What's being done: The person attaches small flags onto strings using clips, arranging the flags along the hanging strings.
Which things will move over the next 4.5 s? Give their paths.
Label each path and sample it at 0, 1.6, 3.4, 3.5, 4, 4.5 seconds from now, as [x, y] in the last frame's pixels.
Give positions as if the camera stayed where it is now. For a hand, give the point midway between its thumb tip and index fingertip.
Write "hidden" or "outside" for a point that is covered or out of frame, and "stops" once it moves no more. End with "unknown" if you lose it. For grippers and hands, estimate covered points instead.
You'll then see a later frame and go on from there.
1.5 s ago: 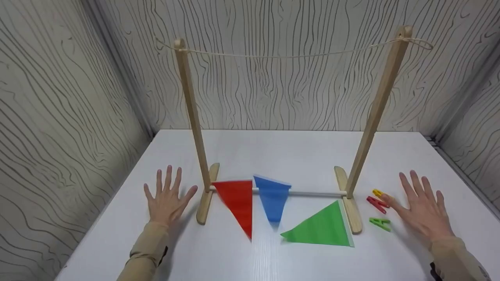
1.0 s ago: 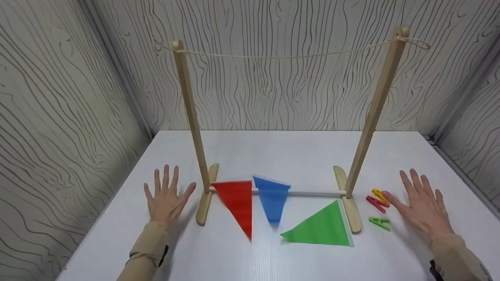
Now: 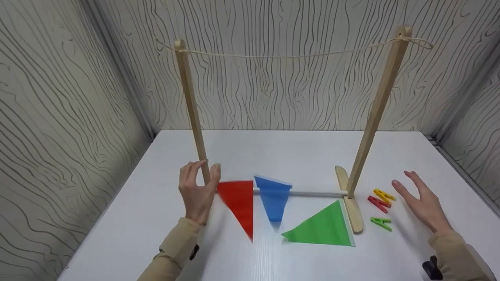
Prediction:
green triangular flag: [326, 229] [326, 229] [328, 227] [328, 227] [322, 224] [319, 212]
left hand: [220, 172] [327, 211] [327, 219] [327, 219] [327, 213] [325, 203]
right hand: [406, 185] [399, 195] [396, 203] stops

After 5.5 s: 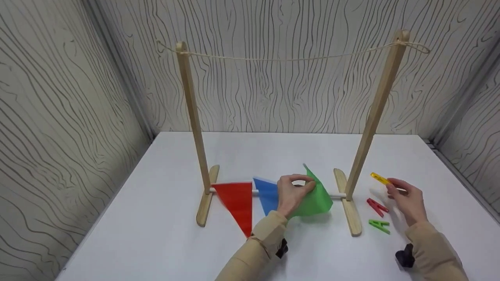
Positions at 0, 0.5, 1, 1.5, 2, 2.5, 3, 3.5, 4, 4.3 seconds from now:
green triangular flag: [315, 200] [312, 191] [317, 187] [317, 176] [312, 170] [312, 159] [318, 148] [325, 140] [332, 122] hidden
yellow clothespin: [380, 180] [379, 168] [383, 161] [383, 152] [387, 143] [390, 130] [393, 117] [399, 100] [404, 81] hidden
left hand: [320, 188] [317, 179] [311, 171] [310, 158] [303, 153] [305, 147] [306, 135] [309, 124] [314, 115] unknown
right hand: [392, 189] [396, 174] [399, 169] [399, 161] [404, 151] [407, 139] [411, 124] [419, 106] [427, 87] unknown

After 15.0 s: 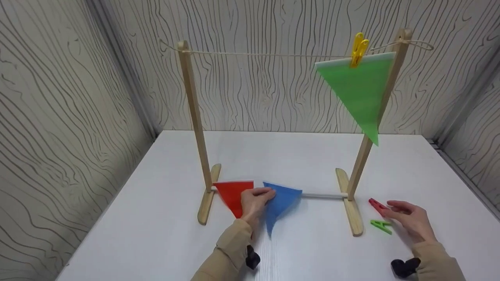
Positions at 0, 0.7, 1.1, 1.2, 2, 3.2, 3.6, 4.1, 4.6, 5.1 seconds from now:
blue triangular flag: [280, 202] [281, 203] [285, 202] [285, 202] [281, 199] [284, 191] [281, 185] [277, 176] [277, 175] [276, 167]
red clothespin: [379, 207] [379, 207] [379, 207] [379, 206] [379, 206] [379, 191] [378, 178] [384, 174] [383, 169] [381, 164]
left hand: [279, 198] [282, 195] [282, 192] [282, 192] [282, 190] [275, 179] [270, 175] [267, 168] [267, 161] [267, 155]
right hand: [390, 212] [390, 214] [389, 215] [389, 215] [390, 215] [387, 201] [385, 191] [396, 183] [398, 177] [395, 171]

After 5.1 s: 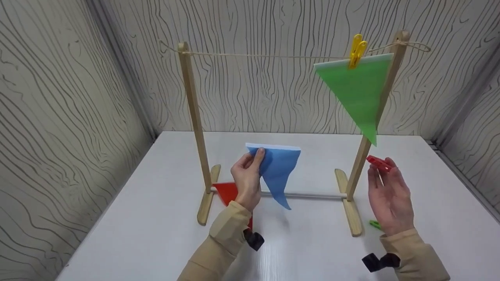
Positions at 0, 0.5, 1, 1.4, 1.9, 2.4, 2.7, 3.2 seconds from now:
blue triangular flag: [276, 167] [272, 163] [273, 156] [273, 145] [274, 137] [274, 127] [276, 123] hidden
red clothespin: [379, 164] [372, 158] [362, 145] [359, 133] [352, 114] [341, 92] [336, 82] hidden
left hand: [267, 156] [264, 152] [261, 145] [258, 139] [255, 130] [255, 119] [257, 113] unknown
right hand: [394, 171] [388, 164] [379, 150] [375, 138] [367, 118] [359, 96] [354, 84] unknown

